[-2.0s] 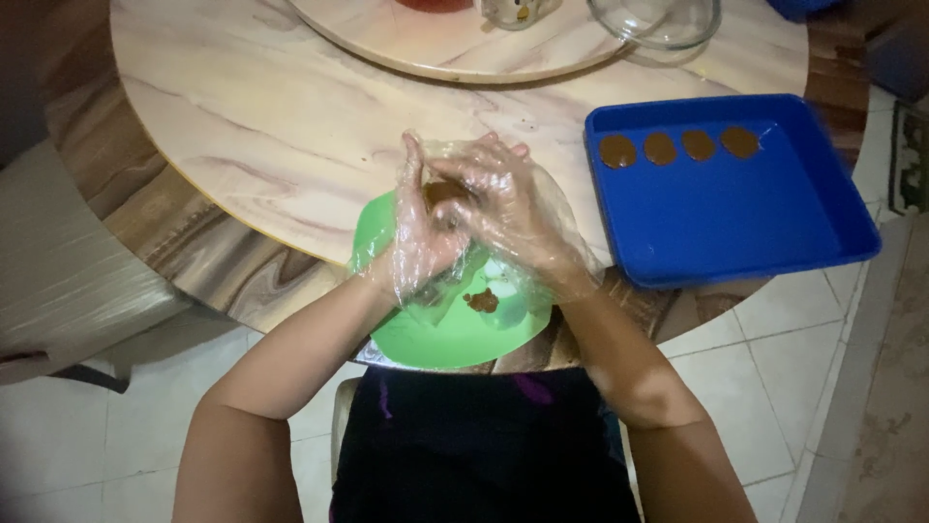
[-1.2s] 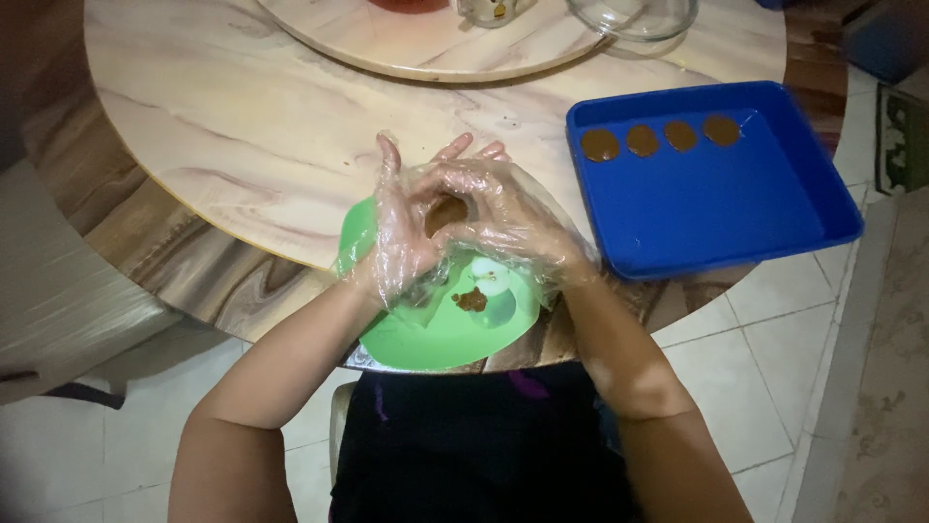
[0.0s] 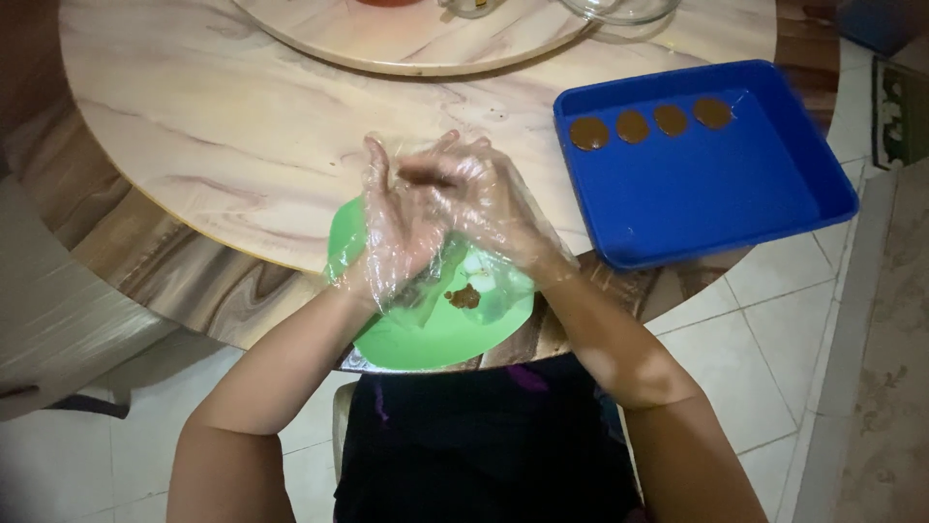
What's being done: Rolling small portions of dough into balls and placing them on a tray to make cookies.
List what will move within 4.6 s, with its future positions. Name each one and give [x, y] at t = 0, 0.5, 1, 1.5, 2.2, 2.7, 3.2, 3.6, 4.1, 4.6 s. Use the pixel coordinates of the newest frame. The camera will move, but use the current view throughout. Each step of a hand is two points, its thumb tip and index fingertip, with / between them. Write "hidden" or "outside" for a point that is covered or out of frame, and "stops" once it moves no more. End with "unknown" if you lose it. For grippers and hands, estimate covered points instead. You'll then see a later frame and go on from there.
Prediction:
flattened brown dough piece: [425, 177] [420, 210] [428, 206] [432, 221] [437, 199] [436, 195] [434, 193] [428, 193] [437, 194] [410, 191]
left hand: [363, 131]/[457, 131] [362, 132]/[456, 130] [348, 153]/[427, 147] [356, 140]/[444, 135] [372, 141]/[455, 139] [370, 134]/[458, 141] [363, 134]/[416, 142] [365, 145]/[444, 143] [361, 141]/[444, 142] [363, 143]/[449, 128]
right hand: [405, 196]/[392, 169] [411, 221]/[398, 192] [397, 230]/[383, 195] [408, 217]/[401, 200] [425, 200]/[412, 170] [415, 213]/[407, 181] [506, 182]/[458, 131] [395, 209]/[414, 133] [415, 206]/[408, 175] [399, 199]/[403, 185]

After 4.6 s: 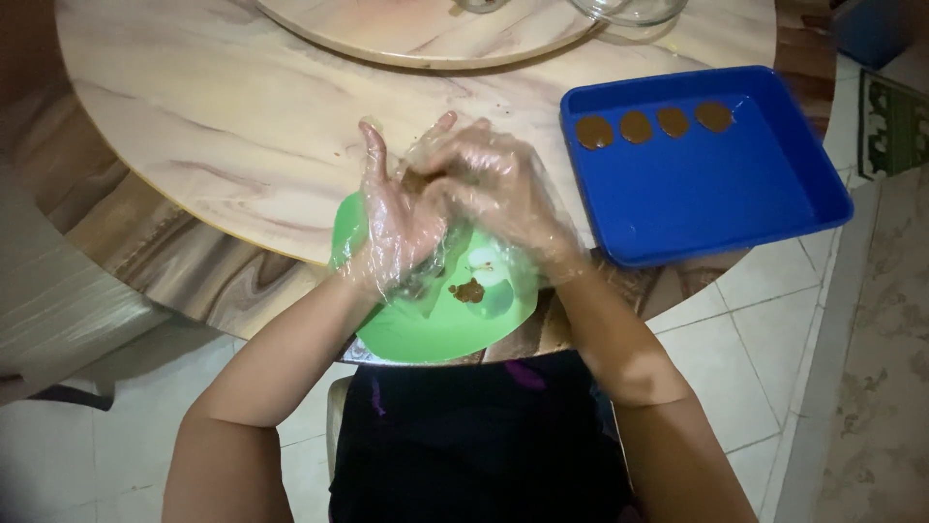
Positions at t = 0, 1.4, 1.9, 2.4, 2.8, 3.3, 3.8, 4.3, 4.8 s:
flattened brown dough piece: [417, 179] [401, 166] [419, 177] [414, 198] [421, 195] [409, 184] [410, 181] [409, 178] [397, 180]
left hand: [370, 128]/[456, 117] [328, 110]/[436, 80] [339, 118]/[439, 95] [347, 120]/[444, 100] [350, 122]/[445, 103] [338, 122]/[432, 100] [334, 122]/[431, 98] [415, 169]/[367, 109] [324, 120]/[425, 90]
right hand: [407, 185]/[412, 171] [453, 165]/[423, 149] [411, 195]/[412, 146] [408, 180]/[403, 164] [424, 179]/[419, 163] [411, 199]/[401, 145] [410, 206]/[408, 135] [420, 164]/[419, 126] [419, 189]/[408, 180]

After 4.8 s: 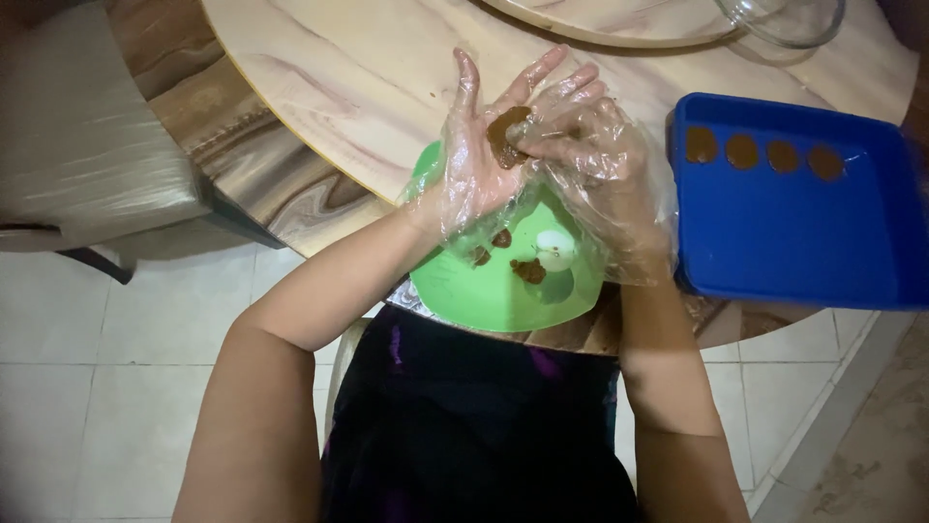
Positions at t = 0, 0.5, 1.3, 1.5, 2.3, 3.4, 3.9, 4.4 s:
flattened brown dough piece: [509, 137] [504, 131] [502, 130] [501, 125] [489, 121] [492, 115] stops
left hand: [460, 53]/[564, 51] [447, 53]/[547, 45] [446, 54]/[549, 41] [440, 49]/[546, 33] [428, 46]/[539, 30] [429, 31]/[539, 19] [429, 32]/[540, 17] [441, 33]/[546, 27]
right hand: [528, 153]/[525, 140] [564, 177]/[553, 162] [516, 154]/[515, 146] [535, 140]/[525, 133] [515, 170]/[530, 127] [644, 154]/[644, 107] [662, 116]/[682, 64] [554, 101]/[573, 52]

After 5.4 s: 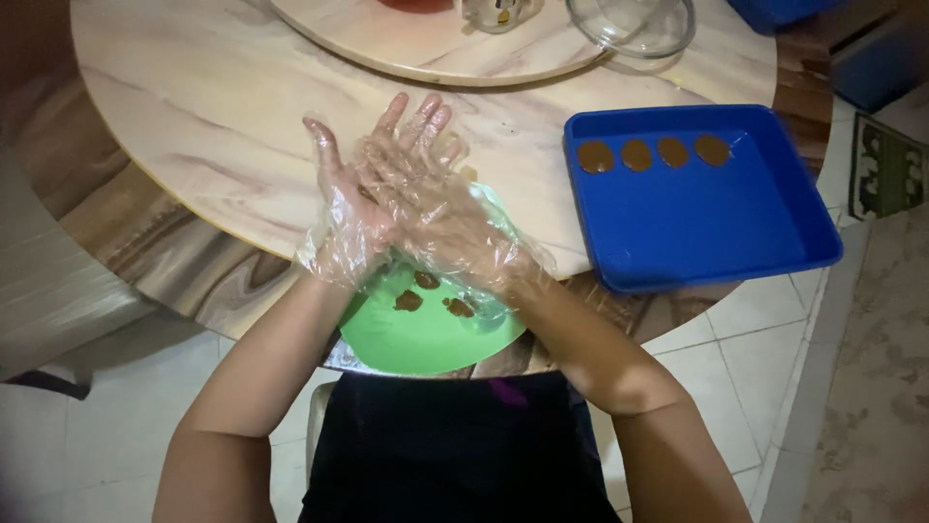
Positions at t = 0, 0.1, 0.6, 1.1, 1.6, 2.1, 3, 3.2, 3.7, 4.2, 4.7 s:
flattened brown dough piece: [373, 193] [372, 195] [410, 200] [395, 183] [425, 176] [425, 201] [412, 195] [411, 166] [400, 202] [399, 172] [436, 158]
left hand: [310, 124]/[398, 95] [313, 124]/[400, 95] [335, 121]/[420, 112] [326, 115]/[421, 91] [356, 112]/[445, 102] [359, 120]/[452, 115] [360, 117]/[453, 121] [356, 117]/[452, 121] [342, 118]/[433, 107] [360, 119]/[442, 115] [378, 117]/[458, 121]
right hand: [390, 199]/[386, 169] [392, 200]/[383, 165] [393, 200]/[395, 176] [398, 177]/[385, 155] [411, 183]/[411, 152] [409, 175]/[413, 173] [409, 179]/[404, 167] [445, 177]/[409, 142] [400, 208]/[373, 176] [408, 173]/[392, 139] [412, 187]/[412, 141]

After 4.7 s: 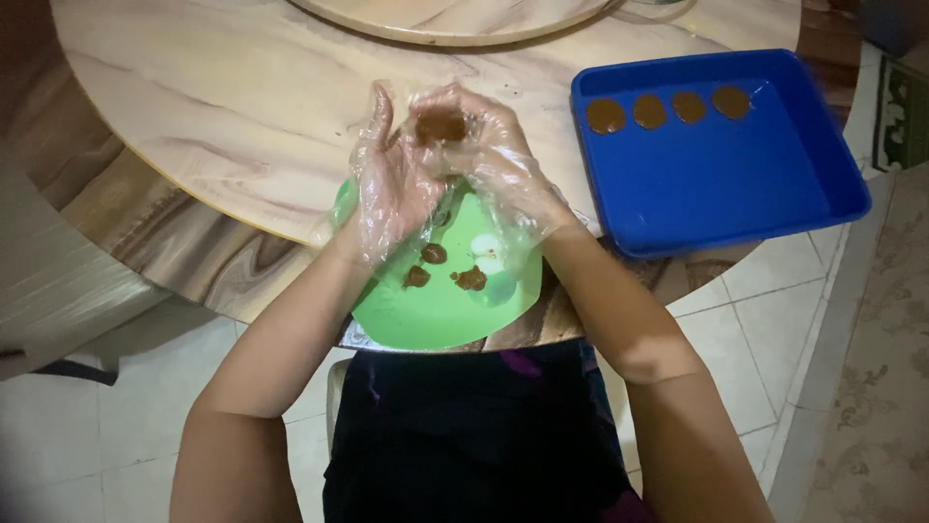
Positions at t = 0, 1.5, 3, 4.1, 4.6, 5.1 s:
flattened brown dough piece: [440, 128] [616, 153] [623, 164] stops
small brown dough lump: [440, 215] [440, 215] [440, 215] [455, 164] [457, 164] [443, 129]
left hand: [376, 86]/[462, 86] [348, 87]/[424, 79] [302, 79]/[356, 63] [354, 80]/[422, 76] [363, 82]/[432, 80] [356, 80]/[465, 96]
right hand: [416, 160]/[414, 111] [628, 145]/[612, 121] [401, 237]/[378, 227] [438, 166]/[425, 153] [448, 156]/[434, 150] [418, 151]/[405, 117]

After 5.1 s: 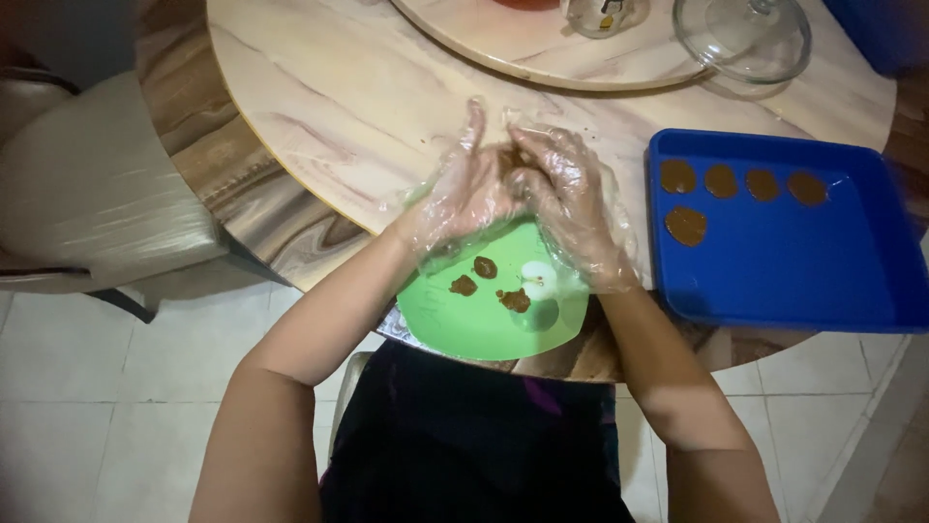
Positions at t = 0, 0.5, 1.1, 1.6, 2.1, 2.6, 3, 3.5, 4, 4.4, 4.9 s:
small brown dough lump: [521, 157] [526, 184] [551, 168] [535, 180] [530, 177] [532, 186] [530, 181] [525, 199] [525, 193] [531, 183] [527, 196]
left hand: [459, 99]/[551, 132] [469, 103]/[538, 138] [489, 103]/[566, 146] [486, 111]/[561, 146] [492, 113]/[564, 148] [498, 108]/[557, 148] [502, 115]/[563, 151] [509, 109]/[577, 149] [500, 111]/[563, 152] [504, 102]/[569, 143] [503, 118]/[558, 150]
right hand: [501, 172]/[497, 139] [503, 195]/[500, 179] [523, 159]/[520, 144] [499, 191]/[508, 170] [508, 185]/[515, 154] [505, 191]/[510, 169] [502, 175]/[519, 168] [507, 164]/[512, 165] [516, 165]/[517, 145] [523, 160]/[520, 140] [512, 177]/[520, 170]

